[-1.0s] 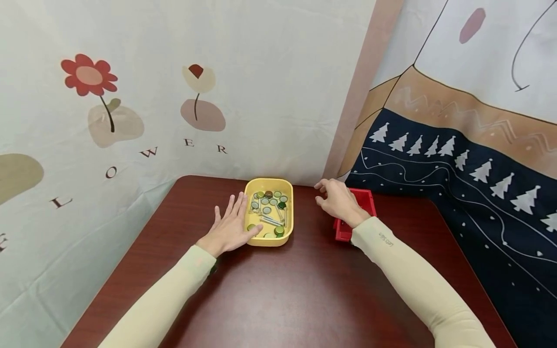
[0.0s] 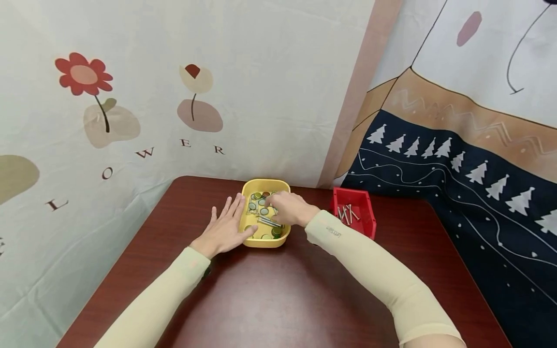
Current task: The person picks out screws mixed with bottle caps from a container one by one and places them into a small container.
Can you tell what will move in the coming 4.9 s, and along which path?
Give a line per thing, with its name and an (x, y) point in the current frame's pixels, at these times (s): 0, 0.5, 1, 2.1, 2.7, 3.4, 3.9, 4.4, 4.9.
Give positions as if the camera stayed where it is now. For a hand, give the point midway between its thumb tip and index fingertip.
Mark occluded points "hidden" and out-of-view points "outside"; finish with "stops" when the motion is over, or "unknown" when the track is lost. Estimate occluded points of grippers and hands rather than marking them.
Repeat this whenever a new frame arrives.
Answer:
silver screw: (269, 220) (262, 215) (259, 216) (259, 213) (261, 212) (264, 210) (270, 206) (279, 210) (294, 211)
right hand: (261, 212) (253, 216) (250, 219) (255, 217) (256, 214) (260, 211) (262, 208) (267, 208) (280, 208)

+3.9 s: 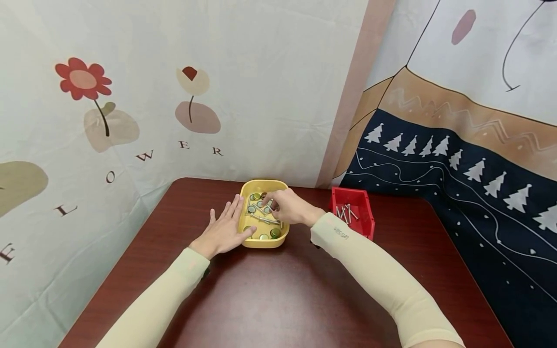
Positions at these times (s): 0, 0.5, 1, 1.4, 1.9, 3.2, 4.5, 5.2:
silver screw: (268, 206) (278, 210) (293, 211) (306, 209) (322, 206) (341, 206) (339, 208) (340, 212)
right hand: (260, 209) (266, 208) (278, 208) (291, 206) (308, 202) (330, 200) (330, 203) (331, 196)

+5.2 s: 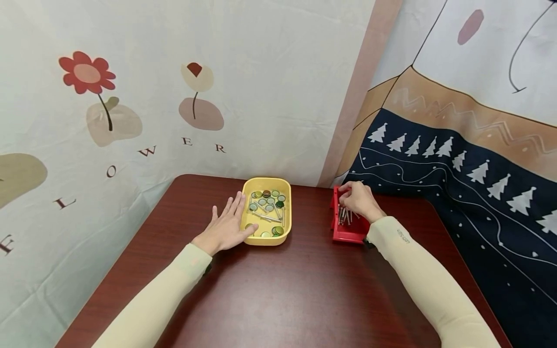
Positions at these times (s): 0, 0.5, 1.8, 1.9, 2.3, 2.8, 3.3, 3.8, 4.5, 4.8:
right hand: (333, 196) (318, 194) (260, 207) (260, 208) (260, 211) (256, 217) (258, 222) (259, 222) (256, 214) (254, 211)

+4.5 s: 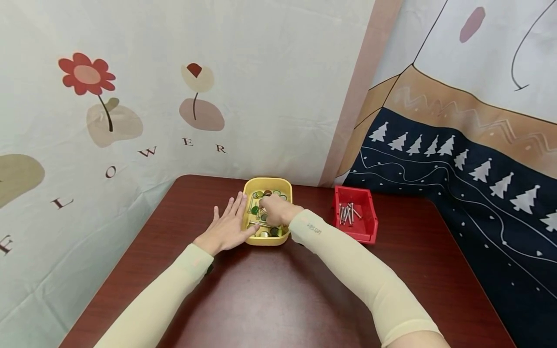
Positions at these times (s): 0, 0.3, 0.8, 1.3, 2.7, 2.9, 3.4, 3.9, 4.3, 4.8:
silver screw: (262, 210) (263, 208) (267, 204) (276, 204) (306, 203) (312, 201) (328, 201) (337, 200) (342, 200) (344, 203)
right hand: (257, 214) (255, 211) (258, 208) (265, 206) (294, 202) (300, 200) (317, 197) (326, 196) (331, 196) (335, 198)

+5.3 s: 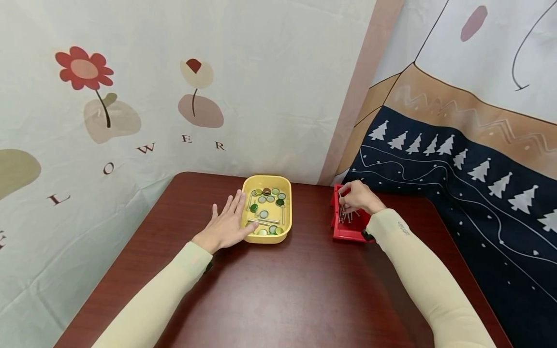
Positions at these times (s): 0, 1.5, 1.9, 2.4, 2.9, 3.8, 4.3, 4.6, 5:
right hand: (332, 198) (328, 190) (306, 195) (285, 203) (267, 212) (252, 222) (252, 223) (255, 222) (257, 219)

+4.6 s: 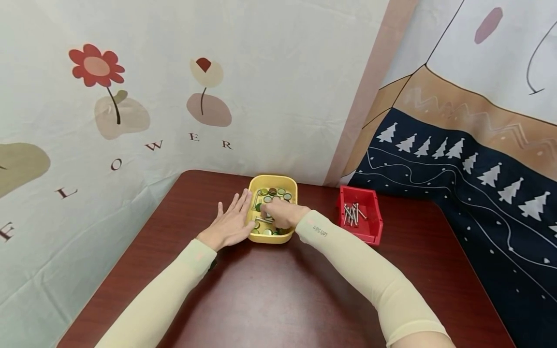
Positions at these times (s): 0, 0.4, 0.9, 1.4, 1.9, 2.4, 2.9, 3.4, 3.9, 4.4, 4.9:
silver screw: (265, 218) (267, 214) (271, 208) (280, 204) (292, 205) (312, 206) (329, 205) (343, 205) (352, 203) (352, 206) (349, 210)
right hand: (260, 222) (262, 219) (263, 212) (272, 207) (283, 204) (300, 204) (317, 203) (331, 201) (342, 200) (343, 204) (338, 204)

